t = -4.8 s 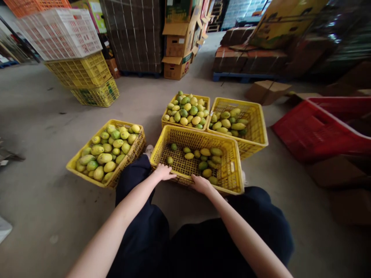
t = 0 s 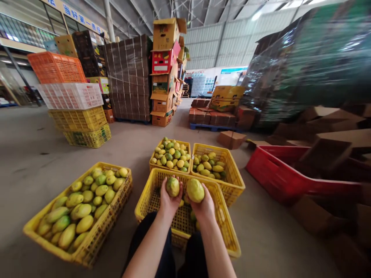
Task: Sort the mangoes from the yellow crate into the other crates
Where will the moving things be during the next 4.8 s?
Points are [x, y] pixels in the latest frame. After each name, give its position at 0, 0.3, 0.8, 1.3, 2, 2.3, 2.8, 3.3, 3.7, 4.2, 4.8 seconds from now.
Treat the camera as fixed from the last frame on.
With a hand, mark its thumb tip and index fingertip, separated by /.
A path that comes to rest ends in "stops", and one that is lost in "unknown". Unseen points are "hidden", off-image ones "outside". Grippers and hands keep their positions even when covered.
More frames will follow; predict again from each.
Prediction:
large yellow-green mango: [195, 190] [189, 187] [192, 191] [192, 192] [189, 194] [187, 193] [188, 192] [188, 194] stops
round green mango: [172, 187] [166, 185] [171, 185] [173, 187] [170, 189] [168, 187] [167, 188] [166, 190] [167, 188] [167, 194] [167, 194]
left hand: [168, 177]/[172, 176] [163, 177]/[165, 176] [165, 181]/[169, 177] [168, 180]/[174, 180] [163, 181]/[171, 181] [160, 180]/[167, 178] [161, 181]/[168, 177] [160, 180]/[169, 180] [160, 181]/[166, 178] [164, 183]/[167, 182] [163, 184]/[168, 185]
right hand: [199, 182]/[196, 182] [193, 179]/[190, 180] [199, 184]/[195, 184] [198, 184]/[192, 185] [194, 186]/[189, 187] [195, 186]/[188, 187] [194, 185]/[189, 186] [192, 185]/[186, 186] [191, 185]/[187, 186] [190, 188]/[187, 186] [191, 192]/[187, 186]

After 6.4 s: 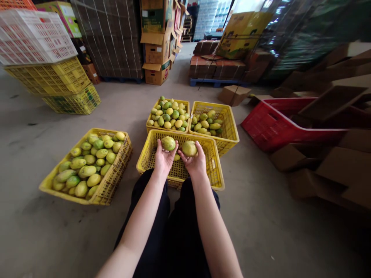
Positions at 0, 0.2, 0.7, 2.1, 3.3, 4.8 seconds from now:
large yellow-green mango: [189, 148] [190, 149] [189, 150] [188, 145] [192, 150] [205, 158]
round green mango: [169, 144] [168, 144] [169, 145] [164, 148] [165, 150] [160, 147]
right hand: [195, 142]/[189, 143] [196, 141]/[187, 145] [195, 143]/[186, 147] [195, 144]/[197, 138] [202, 141]/[194, 143] [200, 158]/[205, 157]

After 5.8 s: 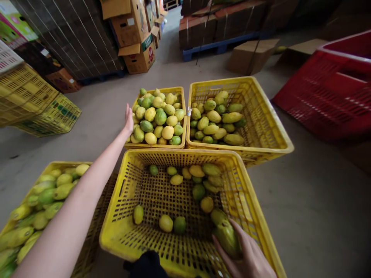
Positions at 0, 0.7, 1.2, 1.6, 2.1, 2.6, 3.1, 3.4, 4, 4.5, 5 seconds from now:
large yellow-green mango: [228, 239] [220, 238] [239, 119] hidden hidden hidden hidden hidden hidden hidden hidden
oval light green mango: [212, 169] [212, 169] [212, 169] [212, 169] [205, 170] [211, 196] [224, 246] [226, 249] [225, 240] hidden [156, 232]
ripe yellow mango: [197, 171] [197, 171] [197, 171] [197, 171] [197, 171] [197, 171] [197, 171] [195, 174] [188, 163] [81, 220] [99, 214]
left hand: [130, 112]/[129, 107] [123, 236]/[128, 227] [121, 237]/[127, 235] [126, 236]/[123, 243] [129, 237]/[126, 245] [130, 236]/[135, 233] [186, 182]/[192, 170] [196, 176]/[200, 170] [187, 172]/[183, 158] [42, 223]/[67, 195] [74, 204]/[74, 195]
right hand: [218, 236]/[228, 218] [210, 236]/[222, 225] [233, 161]/[230, 157] [223, 226]/[218, 219] [206, 175]/[205, 166] unknown

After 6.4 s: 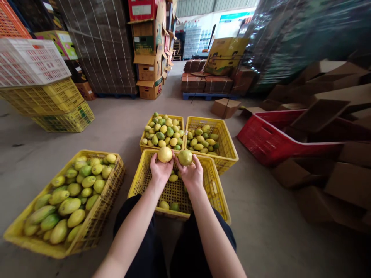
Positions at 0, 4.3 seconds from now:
oval light green mango: [185, 158] [165, 161]
ripe yellow mango: [165, 154] [157, 164]
left hand: [157, 152]/[164, 148] [147, 160]/[155, 157]
right hand: [193, 155]/[189, 153] [216, 163]/[223, 154]

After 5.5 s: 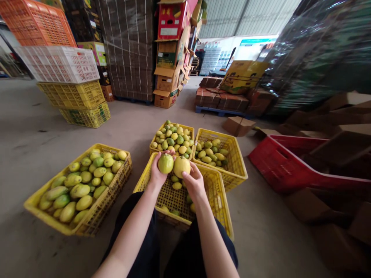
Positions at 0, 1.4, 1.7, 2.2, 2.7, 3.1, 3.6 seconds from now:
oval light green mango: [166, 163] [172, 162] [171, 162] [169, 161] [167, 160] [165, 164] [172, 173]
ripe yellow mango: [181, 167] [191, 171] [192, 174] [191, 173] [192, 174] [192, 176] [192, 182]
left hand: [160, 152]/[166, 152] [166, 153]/[172, 153] [167, 153]/[173, 155] [160, 152]/[171, 151] [162, 153]/[169, 149] [161, 154]/[168, 155] [171, 162]/[179, 167]
right hand: [183, 172]/[187, 161] [197, 167]/[191, 163] [197, 164]/[191, 166] [201, 164]/[191, 165] [198, 165]/[190, 165] [204, 165]/[192, 164] [198, 170]/[190, 172]

